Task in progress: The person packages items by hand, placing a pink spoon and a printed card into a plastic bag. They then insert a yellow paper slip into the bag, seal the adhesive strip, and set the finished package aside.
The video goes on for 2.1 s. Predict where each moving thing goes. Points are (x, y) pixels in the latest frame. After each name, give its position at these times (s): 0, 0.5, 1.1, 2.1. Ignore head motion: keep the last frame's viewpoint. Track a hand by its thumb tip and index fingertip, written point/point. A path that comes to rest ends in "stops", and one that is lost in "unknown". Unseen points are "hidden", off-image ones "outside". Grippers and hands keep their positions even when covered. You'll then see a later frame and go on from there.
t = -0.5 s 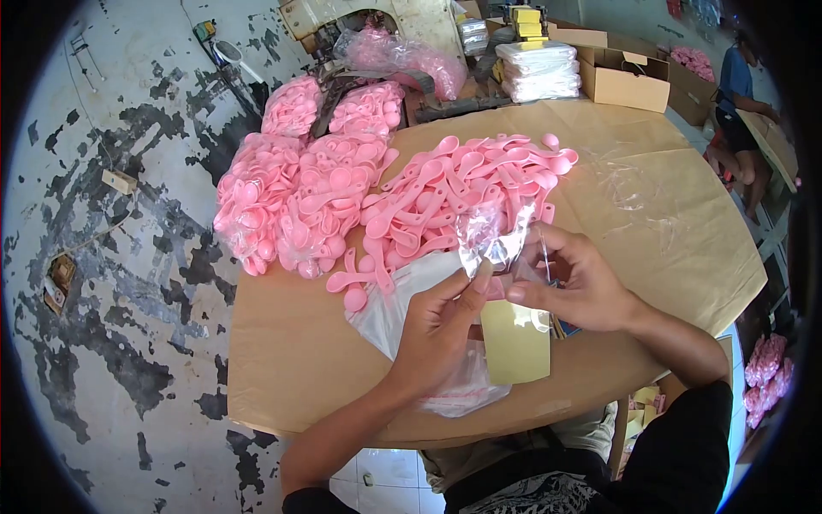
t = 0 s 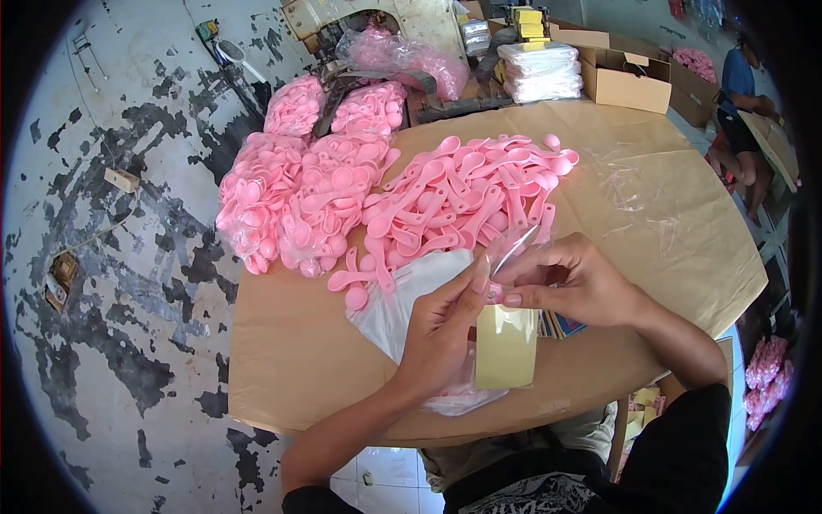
left hand: (478, 276)/(490, 246) (473, 274)/(490, 263) (483, 296)/(474, 286) (434, 338)/(434, 315)
right hand: (512, 298)/(500, 286) (537, 270)/(511, 262) (553, 262)/(538, 266) (507, 335)/(506, 302)

